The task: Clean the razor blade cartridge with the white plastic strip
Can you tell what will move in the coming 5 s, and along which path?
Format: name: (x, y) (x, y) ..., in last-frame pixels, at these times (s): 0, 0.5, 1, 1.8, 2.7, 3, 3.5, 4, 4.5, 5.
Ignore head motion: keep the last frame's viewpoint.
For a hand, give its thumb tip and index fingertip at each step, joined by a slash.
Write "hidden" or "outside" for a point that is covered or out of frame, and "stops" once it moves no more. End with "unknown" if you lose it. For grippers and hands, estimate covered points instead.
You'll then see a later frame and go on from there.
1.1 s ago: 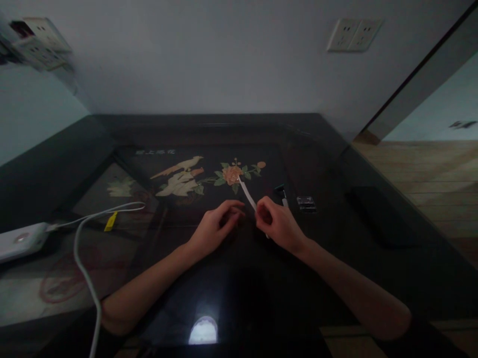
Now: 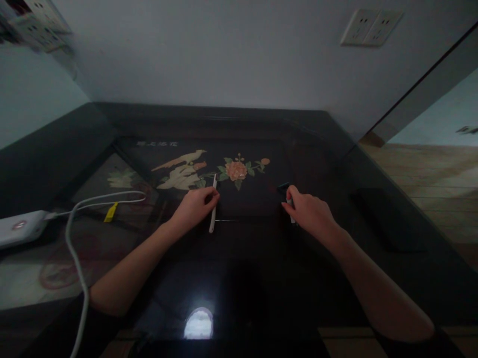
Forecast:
black and silver razor handle: (290, 205) (286, 203) (245, 207) (238, 207) stops
razor blade cartridge with green strip: (283, 187) (279, 185) (240, 186) stops
clear case of spare razor cartridges: (311, 203) (311, 203) (311, 203) (311, 203) (310, 204) (292, 202) (266, 205) stops
left hand: (218, 197)/(217, 202) (216, 200)/(215, 203) (216, 201)/(215, 203) (217, 201)/(215, 203) (223, 203)/(226, 201) (237, 227)/(243, 213) (238, 230)/(245, 213) (238, 231)/(244, 213) (238, 231)/(245, 214) (199, 179)/(201, 187)
right hand: (285, 204)/(289, 202) (284, 206)/(281, 203) (243, 211)/(239, 208) (235, 209)/(234, 205) (311, 213)/(307, 198) (290, 209)/(289, 198) (267, 215)/(262, 198) (264, 215)/(262, 200) (268, 214)/(265, 200) (292, 177)/(295, 186)

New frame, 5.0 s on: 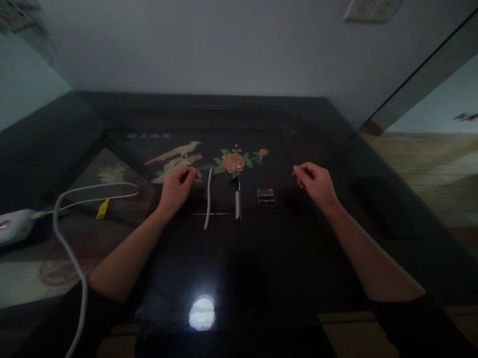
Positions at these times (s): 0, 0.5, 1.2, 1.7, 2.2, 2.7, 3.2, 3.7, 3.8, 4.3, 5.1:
left hand: (194, 172)/(196, 180) (194, 170)/(195, 179) (195, 171)/(197, 179) (196, 171)/(197, 181) (197, 173)/(198, 182) (198, 174)/(198, 183) (198, 175)/(199, 183) (198, 172)/(195, 185) (200, 173)/(196, 186) (203, 178)/(199, 189) (204, 178)/(200, 189)
right hand: (292, 167)/(294, 176) (302, 163)/(305, 179) (299, 166)/(302, 180) (296, 165)/(300, 179) (296, 167)/(299, 180) (295, 168)/(298, 180) (295, 168)/(298, 181) (293, 169)/(296, 181) (294, 169)/(296, 182) (292, 170)/(295, 183) (288, 175)/(291, 186)

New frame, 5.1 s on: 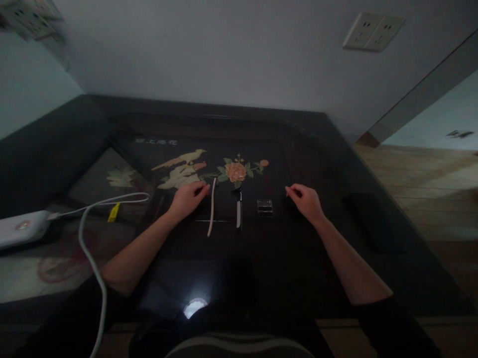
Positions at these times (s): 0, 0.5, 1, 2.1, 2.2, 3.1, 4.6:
left hand: (208, 187)/(204, 197) (208, 188)/(203, 198) (208, 188)/(204, 198) (208, 188)/(203, 198) (209, 188)/(203, 198) (222, 197)/(225, 198) (242, 211)/(236, 214)

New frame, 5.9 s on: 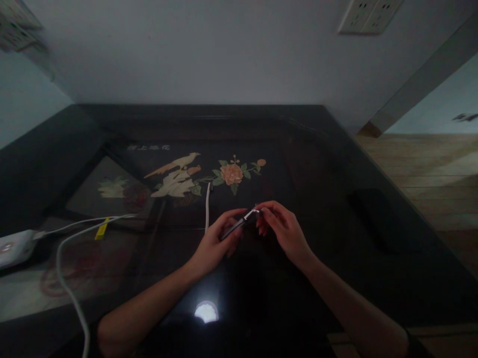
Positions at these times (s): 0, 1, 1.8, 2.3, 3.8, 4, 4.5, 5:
black and silver razor handle: (236, 226) (236, 227) (233, 228) (235, 229) (227, 221) (229, 220) (232, 211) (231, 202)
left hand: (243, 229)/(245, 213) (237, 232)/(245, 214) (237, 233)/(244, 217) (236, 233)/(246, 215) (231, 225)/(235, 210) (232, 221)/(234, 221) (235, 215)/(235, 207) (233, 205)/(240, 202)
right hand: (260, 208)/(255, 212) (252, 221)/(249, 213) (252, 226)/(247, 212) (252, 226)/(249, 212) (255, 220)/(251, 206) (254, 219)/(252, 206) (258, 213)/(255, 203) (259, 213)/(256, 203)

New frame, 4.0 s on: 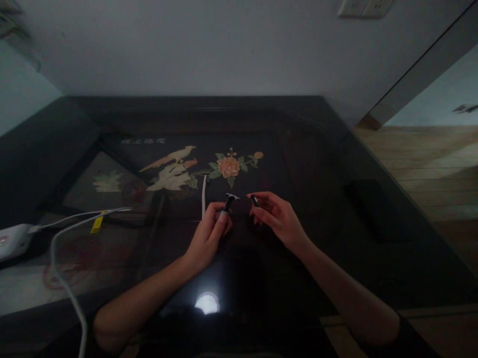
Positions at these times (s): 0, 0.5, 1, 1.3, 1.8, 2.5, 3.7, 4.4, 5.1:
black and silver razor handle: (225, 211) (228, 203) (227, 194) (231, 197) (234, 206) stops
razor blade cartridge with green strip: (255, 202) (256, 198) (257, 199) (256, 198) (255, 198) (251, 208) (241, 226) (239, 229) (236, 230)
left hand: (228, 212)/(230, 213) (230, 206)/(231, 199) (229, 197)/(236, 193) (235, 198)/(241, 193) (237, 202)/(239, 199) (235, 210)/(237, 219) (235, 228)/(235, 235) (237, 232)/(241, 226) (238, 232)/(236, 227)
right hand: (250, 210)/(248, 197) (254, 204)/(251, 194) (254, 203)/(252, 194) (254, 202)/(253, 194) (252, 204)/(251, 196) (243, 221)/(244, 201) (247, 210)/(241, 240) (243, 220)/(235, 238) (242, 233)/(228, 233)

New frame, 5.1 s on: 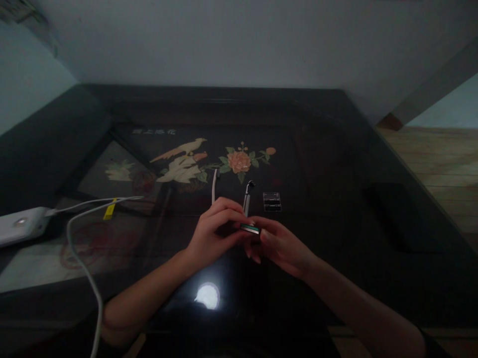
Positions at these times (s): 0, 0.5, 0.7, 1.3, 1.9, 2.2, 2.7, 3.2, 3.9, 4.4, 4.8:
white plastic strip (toothbrush-like): (214, 195) (214, 195) (214, 195) (214, 201) (217, 193) (230, 186) (258, 203) stops
razor blade cartridge with green strip: (250, 229) (251, 228) (251, 229) (260, 215) (266, 208) (274, 200) (284, 191) stops
left hand: (253, 231)/(249, 226) (251, 229)/(251, 224) (250, 229)/(251, 224) (217, 194)/(217, 183) (216, 197)/(220, 188) (232, 197)/(230, 187) (252, 222)/(253, 211) (255, 226)/(256, 216) (254, 224)/(254, 206) stops
right hand: (258, 234)/(241, 232) (259, 232)/(252, 219) (259, 232)/(254, 219) (269, 218)/(265, 206) (275, 211)/(270, 200) (282, 202)/(277, 195) (291, 192)/(289, 188) stops

